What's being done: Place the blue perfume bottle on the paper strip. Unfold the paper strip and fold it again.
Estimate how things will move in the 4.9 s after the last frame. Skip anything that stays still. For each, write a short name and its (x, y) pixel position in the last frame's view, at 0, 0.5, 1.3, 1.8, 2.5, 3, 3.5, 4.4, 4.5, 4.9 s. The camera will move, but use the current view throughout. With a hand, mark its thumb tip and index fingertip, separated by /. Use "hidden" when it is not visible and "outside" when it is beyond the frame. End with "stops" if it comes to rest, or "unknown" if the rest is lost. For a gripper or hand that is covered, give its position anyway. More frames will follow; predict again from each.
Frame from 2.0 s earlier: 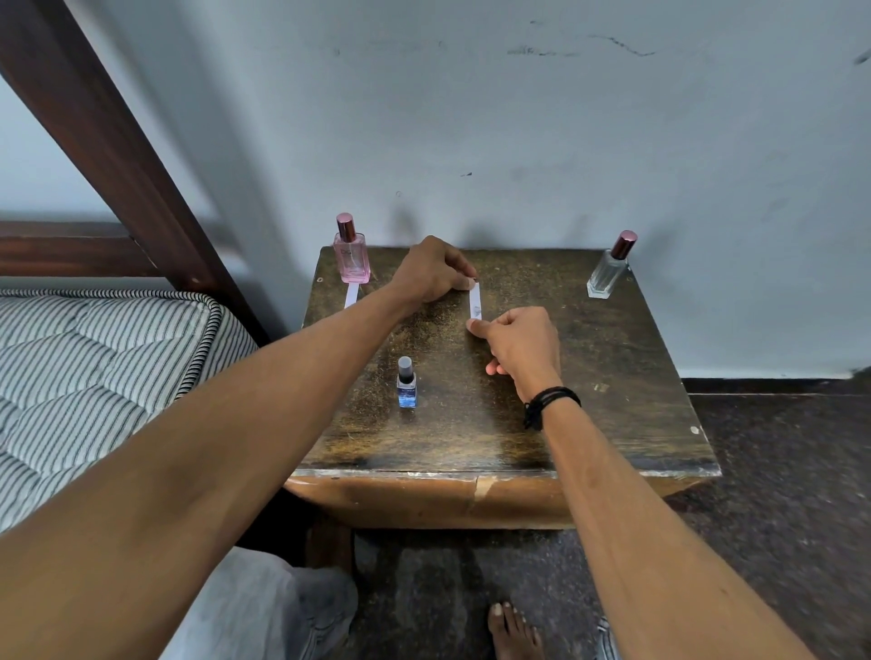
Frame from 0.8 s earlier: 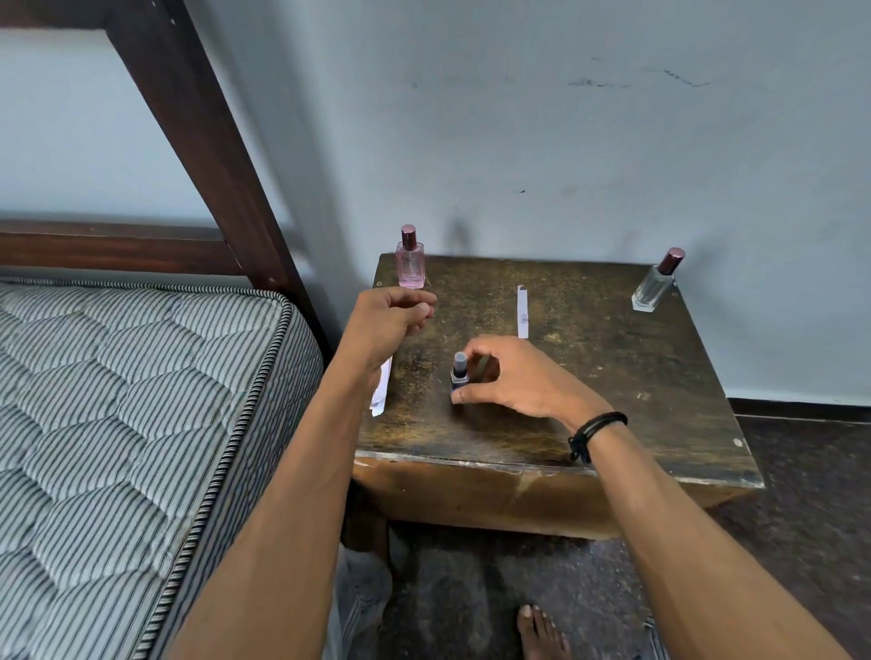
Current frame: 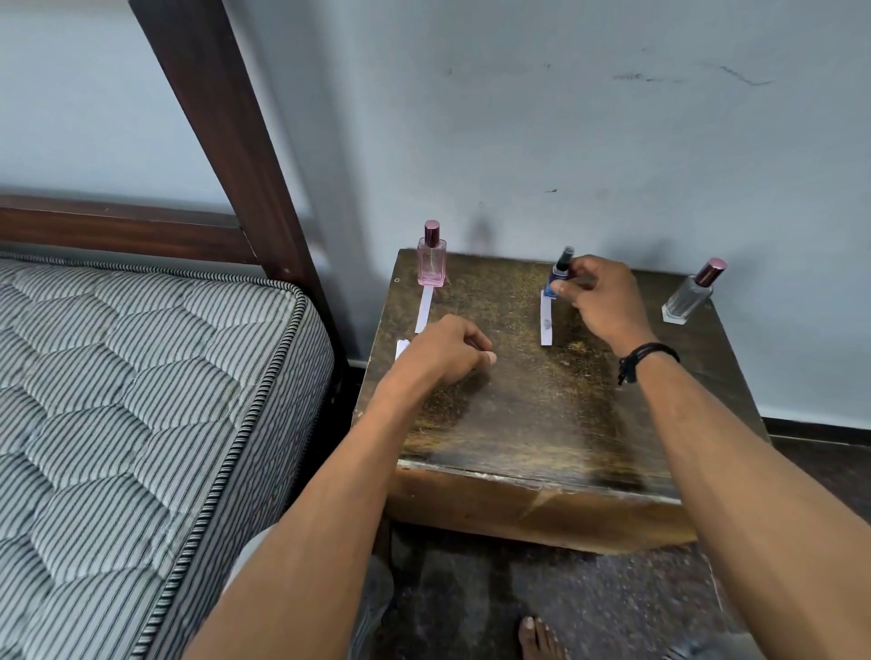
left hand: (494, 357)/(491, 351) (494, 357)/(492, 350) (568, 389)/(563, 338) (579, 394)/(553, 340) (578, 391)/(552, 341) (569, 371)/(546, 337) (517, 328)/(518, 331) (379, 362)/(395, 332) (376, 366)/(395, 333) (380, 374)/(392, 336)
right hand: (552, 285)/(553, 273) (546, 288)/(553, 275) (550, 288)/(553, 276) (548, 284)/(552, 274) (546, 295)/(550, 274) (584, 315)/(587, 281) (567, 349)/(562, 346) (394, 401)/(401, 375) (377, 412)/(385, 378) (386, 414)/(383, 386)

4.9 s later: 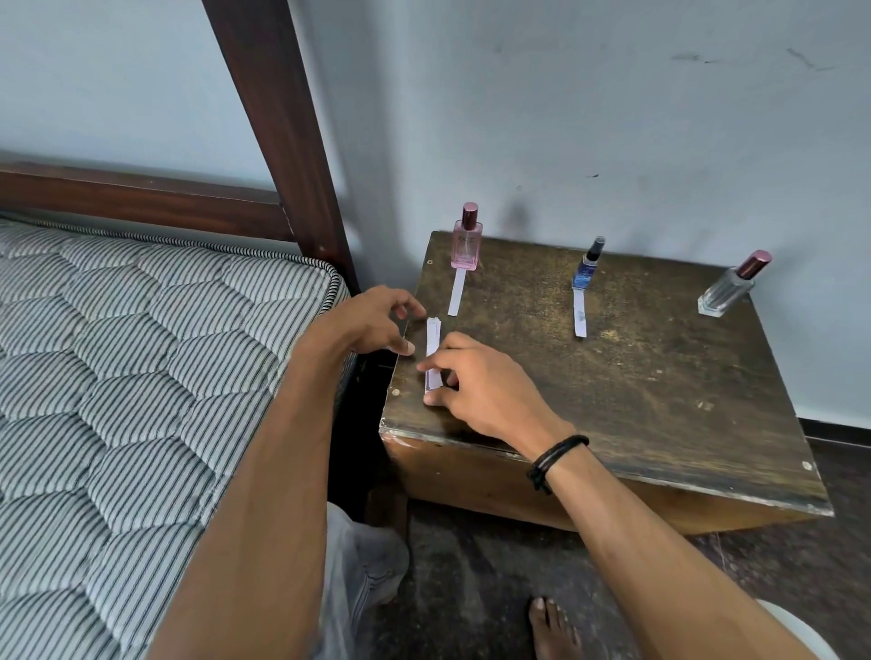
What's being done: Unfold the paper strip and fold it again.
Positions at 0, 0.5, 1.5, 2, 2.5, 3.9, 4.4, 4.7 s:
plain white paper strip: hidden hidden hidden (433, 355) (441, 355) (455, 325) (460, 318) (470, 314)
left hand: (413, 353)/(426, 317) (423, 355)/(429, 320) (425, 356)/(428, 322) (426, 357)/(428, 322) (426, 356)/(428, 322) (438, 343)/(433, 320) stops
right hand: (420, 392)/(417, 365) (426, 378)/(422, 371) (426, 385)/(425, 371) (440, 371)/(426, 366) (459, 342)/(447, 342) (474, 325)/(466, 313) (487, 313)/(478, 302) (500, 304)/(495, 293)

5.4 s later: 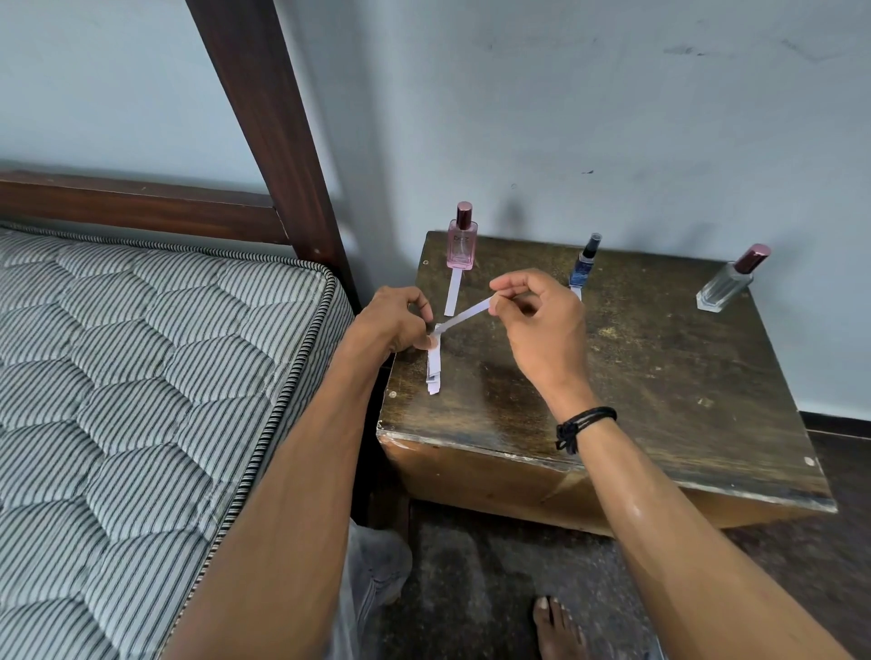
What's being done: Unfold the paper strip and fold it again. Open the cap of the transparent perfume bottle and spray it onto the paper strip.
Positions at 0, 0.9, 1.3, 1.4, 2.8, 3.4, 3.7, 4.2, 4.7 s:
plain white paper strip: (465, 314) (527, 295) (528, 339) (532, 350) (548, 375) stops
transparent perfume bottle: (725, 286) (725, 286) (725, 286) (725, 286) (725, 286) (725, 286) (728, 284) (717, 284) (620, 330)
metallic pink bottle cap: (753, 259) (753, 259) (753, 259) (753, 259) (753, 259) (753, 259) (755, 259) (743, 255) (633, 286)
left hand: (432, 347)/(430, 323) (429, 339)/(421, 318) (438, 318)/(419, 305) (440, 298)/(425, 290) (544, 374)/(542, 342) (541, 377)/(543, 345) (540, 377)/(542, 343) (541, 380)/(551, 345) (543, 384)/(544, 349)
right hand: (498, 299)/(493, 285) (543, 291)/(535, 276) (534, 352)/(527, 345) (532, 380)/(527, 368) (574, 357)/(576, 342) (707, 274)/(761, 267) (704, 276)/(724, 275) (692, 273)/(704, 276) (591, 317)/(602, 308)

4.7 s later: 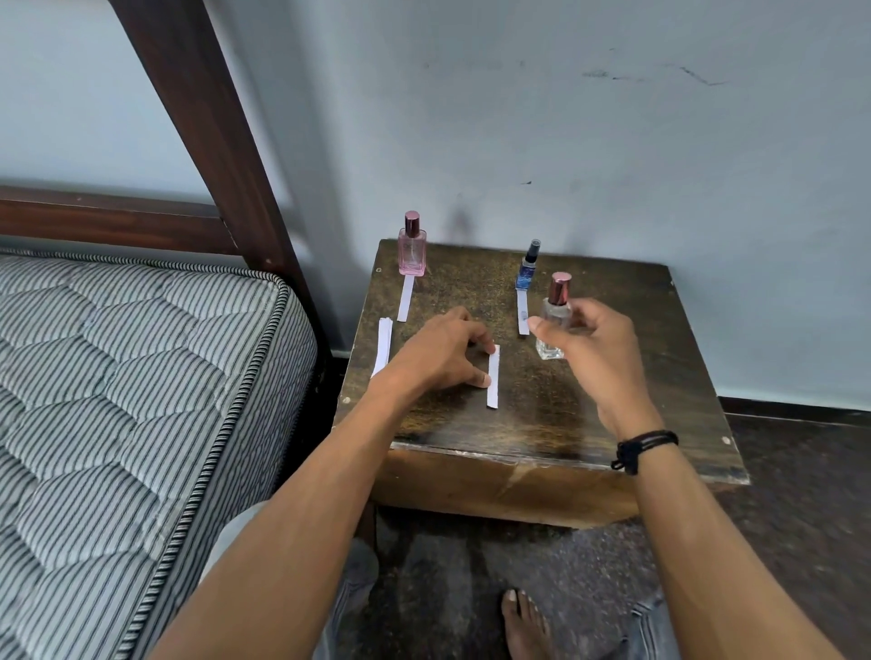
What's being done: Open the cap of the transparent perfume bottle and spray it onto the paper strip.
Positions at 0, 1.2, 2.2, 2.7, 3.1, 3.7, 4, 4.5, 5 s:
transparent perfume bottle: (554, 328) (522, 352) (535, 353) (523, 372) (520, 376) (518, 375) (517, 374) (519, 372) (522, 380)
metallic pink bottle cap: (559, 287) (456, 280) hidden hidden hidden hidden hidden hidden hidden
left hand: (492, 383)/(492, 349) (445, 275)/(458, 269) (493, 395)/(495, 344) (493, 400)/(494, 342) stops
right hand: (530, 318)/(541, 309) (503, 350)/(500, 329) (520, 362)/(508, 325) (505, 380)/(495, 348) (500, 381)/(489, 352) (497, 382)/(491, 355) (496, 381)/(491, 355) (501, 381)/(494, 353) (506, 390)/(490, 360)

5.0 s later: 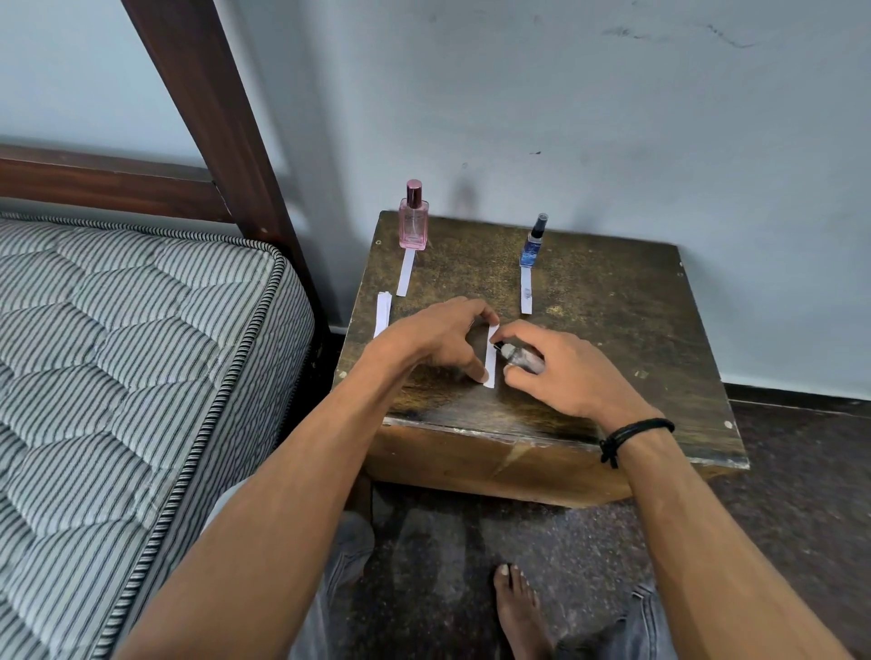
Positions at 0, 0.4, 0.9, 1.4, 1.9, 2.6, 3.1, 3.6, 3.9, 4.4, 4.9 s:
transparent perfume bottle: (524, 358) (520, 361) (520, 361) (520, 362) (528, 348) (531, 340) (529, 340) (530, 340) (529, 339) (529, 334) (519, 328)
metallic pink bottle cap: hidden hidden hidden hidden hidden hidden hidden hidden hidden (463, 310) (479, 286)
left hand: (487, 378)/(495, 318) (487, 380)/(495, 321) (488, 379)/(494, 319) (488, 380)/(493, 319) (479, 378)/(490, 318) (483, 375)/(487, 323) (485, 359)/(487, 324) (491, 354)/(492, 325) (492, 361)/(493, 326) (480, 274)/(500, 282) (483, 281)/(484, 263)
right hand: (507, 369)/(492, 337) (500, 367)/(487, 337) (501, 369)/(488, 338) (500, 371)/(489, 341) (509, 357)/(494, 328) (513, 349)/(501, 320) (511, 350)/(498, 319) (510, 349)/(497, 317) (510, 349)/(497, 318) (505, 342)/(503, 303) (505, 314)/(503, 308)

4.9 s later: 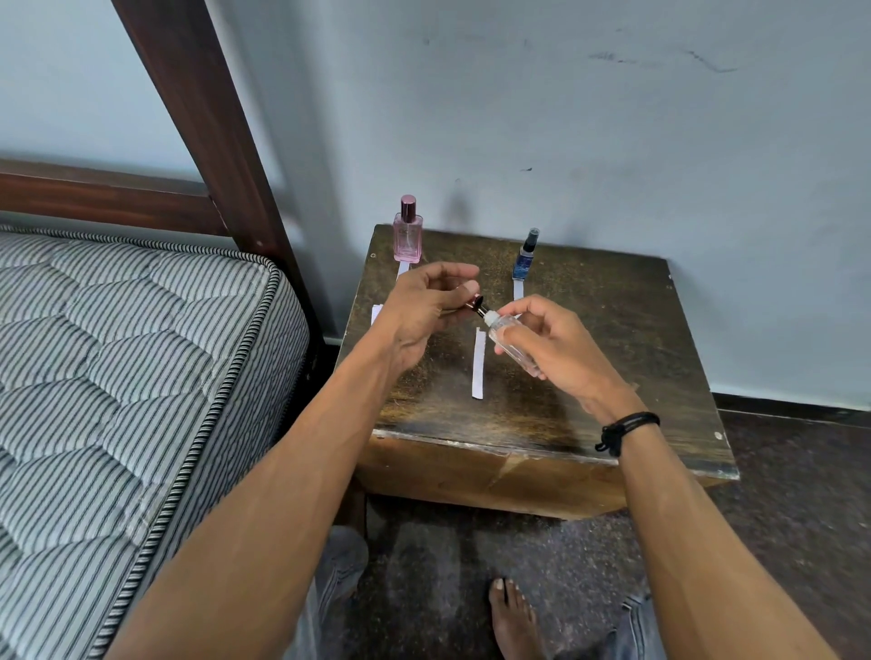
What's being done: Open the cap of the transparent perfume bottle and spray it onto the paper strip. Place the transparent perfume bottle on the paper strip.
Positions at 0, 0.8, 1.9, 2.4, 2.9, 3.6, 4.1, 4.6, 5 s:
plain white paper strip: (479, 363) (479, 363) (479, 363) (479, 363) (478, 364) (476, 361) (459, 304) (603, 278) (710, 267)
transparent perfume bottle: (512, 340) (514, 335) (527, 319) (554, 346) (557, 358) stops
metallic pink bottle cap: (472, 299) (479, 303) (521, 286) (563, 318) (573, 332) stops
left hand: (476, 295)/(477, 277) (495, 315)/(482, 295) (499, 279)/(485, 259) (453, 292)/(475, 281) (481, 314)/(481, 313) (476, 321)/(475, 328) (442, 272)/(443, 271) (572, 228)/(576, 227) (674, 229)/(686, 224)
right hand: (498, 327)/(496, 321) (495, 328)/(502, 319) (528, 326)/(523, 300) (562, 357)/(554, 328) (575, 379)/(563, 332) (598, 399)/(604, 383) (602, 404)/(606, 391) (654, 323)/(650, 314) (703, 309)/(705, 300)

